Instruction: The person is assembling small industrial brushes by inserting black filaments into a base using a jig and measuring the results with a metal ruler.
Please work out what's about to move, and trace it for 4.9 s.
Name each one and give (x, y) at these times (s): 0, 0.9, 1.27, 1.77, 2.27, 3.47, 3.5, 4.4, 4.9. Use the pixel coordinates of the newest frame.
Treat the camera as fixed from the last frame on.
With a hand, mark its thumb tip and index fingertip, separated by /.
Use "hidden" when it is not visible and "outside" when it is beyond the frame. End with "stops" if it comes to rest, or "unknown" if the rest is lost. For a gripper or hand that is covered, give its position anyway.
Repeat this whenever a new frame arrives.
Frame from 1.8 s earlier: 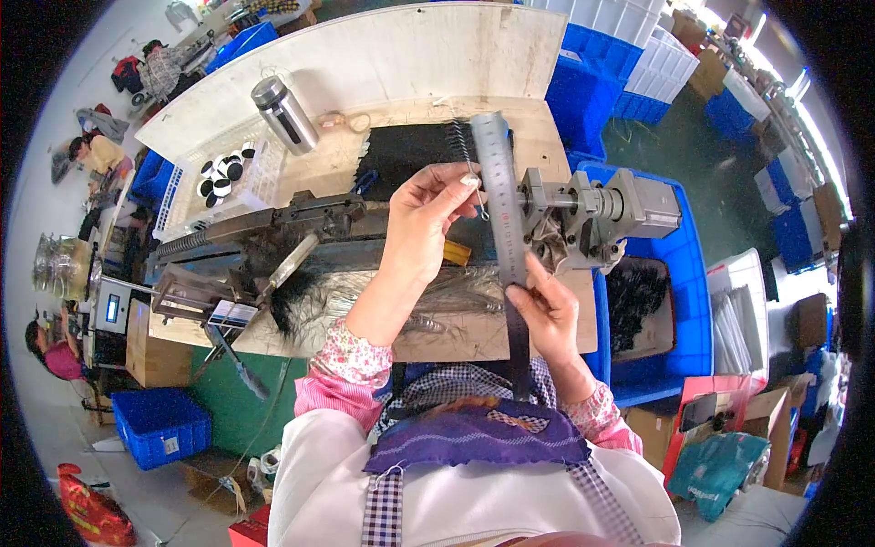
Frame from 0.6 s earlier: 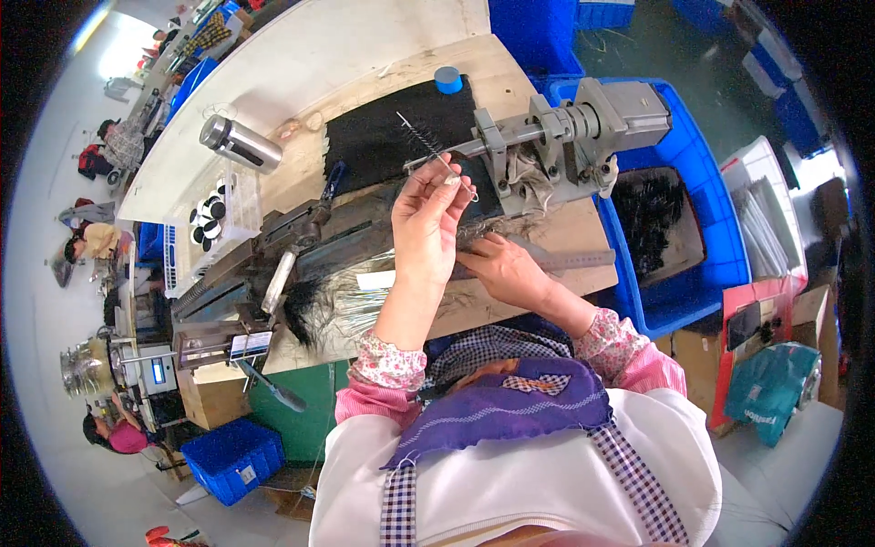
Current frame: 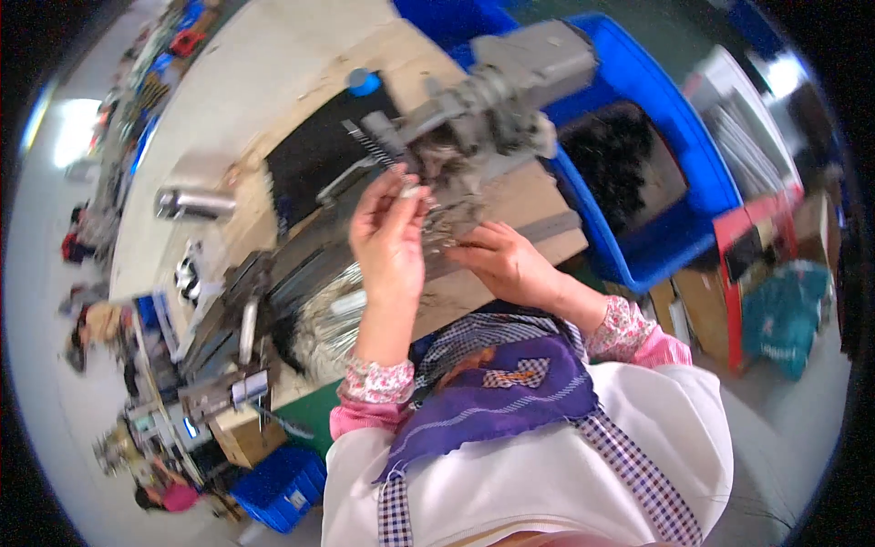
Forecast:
black twisted-wire brush: (379, 152) (470, 194) (465, 189) (463, 162) (390, 176) (286, 210) (284, 211) (288, 220) (287, 225)
black twisted-wire brush: hidden (629, 178) (634, 162) (547, 145) (408, 156) (292, 198) (291, 199) (288, 212) (289, 213)
left hand: (409, 193)/(397, 168) (479, 235)/(476, 213) (472, 229)/(468, 207) (466, 202)/(467, 180) (398, 214)/(400, 188) (324, 229)/(309, 206) (324, 228)/(308, 206) (324, 226)/(313, 204) (320, 228)/(317, 208)
right hand: (477, 267)/(453, 250) (630, 183)/(635, 182) (642, 156)/(645, 156) (557, 114)/(549, 118) (398, 111)/(399, 114) (344, 225)/(350, 203) (345, 235)/(349, 211) (347, 225)/(351, 215) (351, 230)/(354, 215)

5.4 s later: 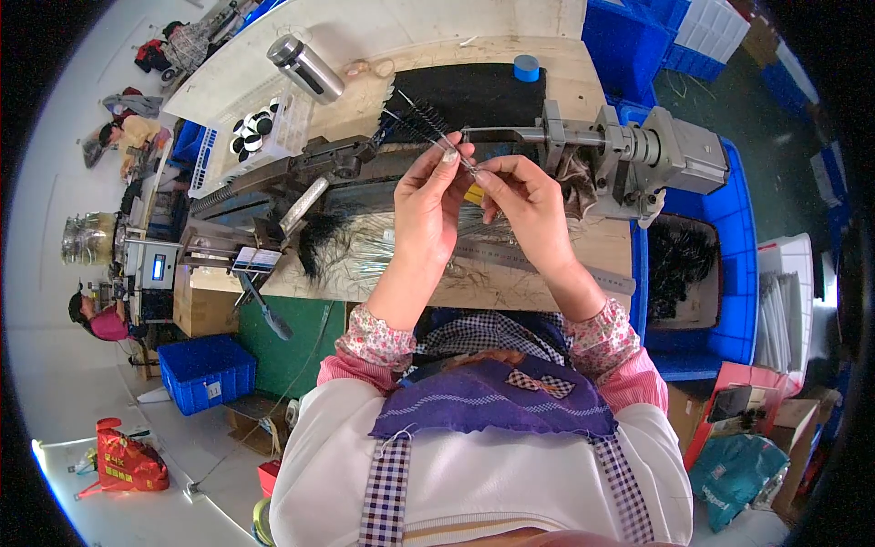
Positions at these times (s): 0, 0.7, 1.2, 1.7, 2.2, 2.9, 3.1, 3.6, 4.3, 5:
black twisted-wire brush: (427, 139) (431, 138) (436, 139) (441, 140) (442, 145) (447, 144) (450, 143) (457, 143) (464, 148) (644, 261)
black twisted-wire brush: (436, 129) (440, 131) (450, 131) (454, 133) (455, 139) (459, 137) (464, 137) (470, 137) (478, 142) (650, 272)
left hand: (450, 155)/(455, 138) (455, 164)/(459, 145) (463, 169)/(467, 148) (464, 169)/(471, 148) (461, 173)/(468, 151) (466, 174)/(472, 153) (471, 179)/(473, 153) (478, 183)/(477, 156) (480, 187)/(484, 165) (620, 282)/(627, 275)
right hand: (483, 177)/(483, 175) (489, 183)/(486, 187) (495, 188)/(490, 190) (501, 186)/(493, 192) (498, 190)/(490, 196) (497, 192)/(493, 195) (496, 194)/(493, 197) (500, 197)/(498, 199) (501, 203)/(498, 205) (639, 260)/(650, 249)

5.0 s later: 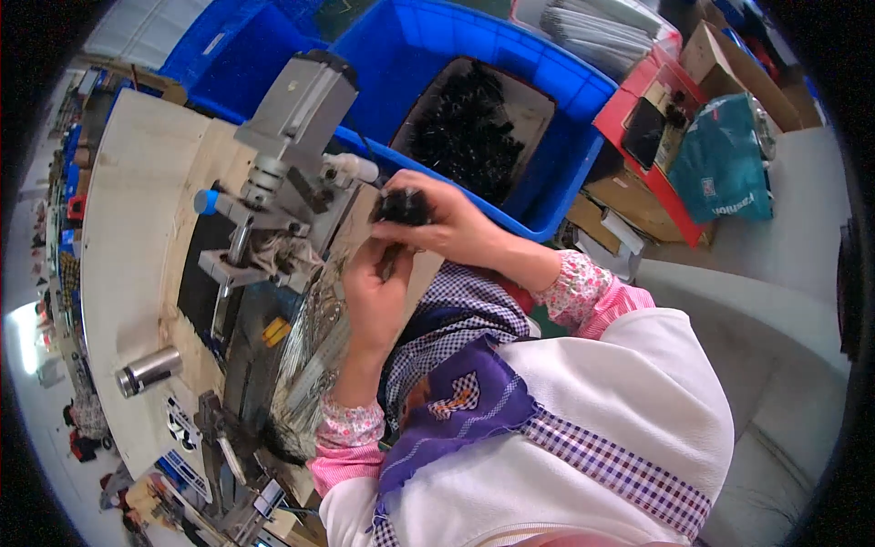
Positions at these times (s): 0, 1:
black twisted-wire brush: (394, 213) (469, 122)
black twisted-wire brush: (410, 209) (474, 118)
left hand: (407, 247)/(405, 233) (484, 207)/(488, 196)
right hand: (381, 228)/(378, 207) (471, 126)/(473, 116)

